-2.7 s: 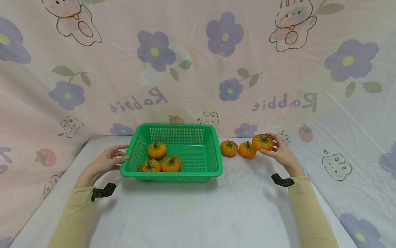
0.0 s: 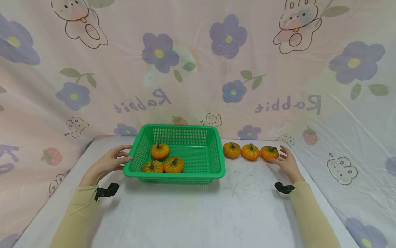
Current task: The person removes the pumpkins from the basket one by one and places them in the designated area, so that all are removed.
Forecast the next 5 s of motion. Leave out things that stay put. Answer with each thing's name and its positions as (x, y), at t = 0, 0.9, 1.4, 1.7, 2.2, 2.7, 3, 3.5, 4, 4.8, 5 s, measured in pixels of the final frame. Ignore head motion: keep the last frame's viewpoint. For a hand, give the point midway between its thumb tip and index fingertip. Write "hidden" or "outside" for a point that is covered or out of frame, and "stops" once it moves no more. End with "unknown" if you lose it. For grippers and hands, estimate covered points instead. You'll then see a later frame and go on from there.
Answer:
right hand: (279, 152) (264, 141) (241, 136) (228, 135) (208, 141) (191, 145) (186, 147) (178, 154) (175, 157) stops

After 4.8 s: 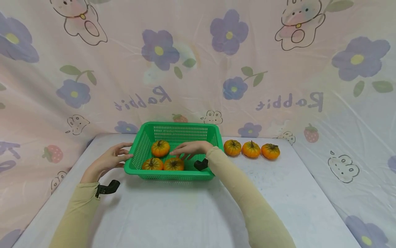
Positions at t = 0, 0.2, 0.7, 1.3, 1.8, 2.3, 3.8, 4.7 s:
small orange pumpkin: (174, 165) (175, 165) (175, 164) (178, 164) (180, 162) (195, 150) (239, 161) (237, 167)
right hand: (173, 155) (174, 157) (177, 160) (178, 162) (181, 158) (197, 145) (246, 158) (246, 163)

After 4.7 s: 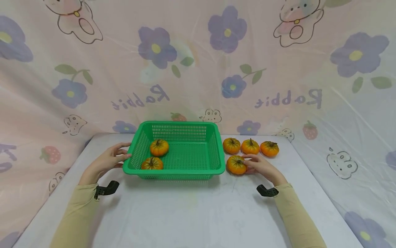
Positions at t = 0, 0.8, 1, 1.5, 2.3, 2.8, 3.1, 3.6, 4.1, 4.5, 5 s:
right hand: (245, 161) (251, 149) (250, 143) (227, 130) (180, 143) (168, 146) (164, 147) (159, 152) (155, 153) (152, 154) (149, 155)

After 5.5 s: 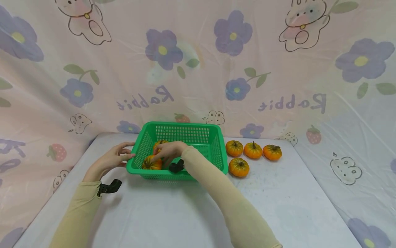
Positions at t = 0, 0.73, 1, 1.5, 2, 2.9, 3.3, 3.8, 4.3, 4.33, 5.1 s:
small orange pumpkin: (152, 163) (153, 162) (155, 160) (161, 158) (176, 156) (202, 151) (215, 151) (238, 149) (257, 154) (257, 155) (262, 167)
right hand: (153, 160) (153, 158) (156, 154) (164, 150) (178, 149) (206, 144) (220, 145) (245, 142) (265, 149) (266, 150) (271, 161)

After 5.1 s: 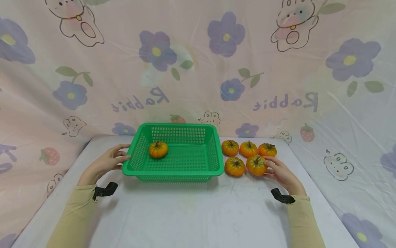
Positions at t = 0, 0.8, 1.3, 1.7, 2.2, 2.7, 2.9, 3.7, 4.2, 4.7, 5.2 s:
right hand: (266, 160) (264, 161) (265, 161) (268, 151) (249, 135) (223, 129) (215, 128) (187, 133) (173, 142) (167, 144) (162, 147)

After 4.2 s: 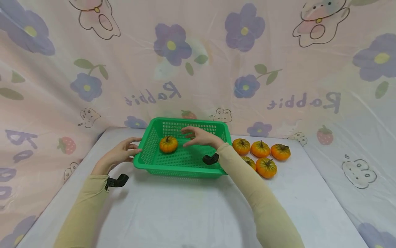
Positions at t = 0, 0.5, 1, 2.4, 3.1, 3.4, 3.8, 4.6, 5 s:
small orange pumpkin: (168, 145) (168, 145) (168, 145) (162, 156) (160, 160) (160, 160) (161, 161) (173, 152) (189, 139)
right hand: (183, 138) (177, 140) (172, 143) (165, 153) (162, 158) (161, 160) (162, 162) (175, 150) (193, 136)

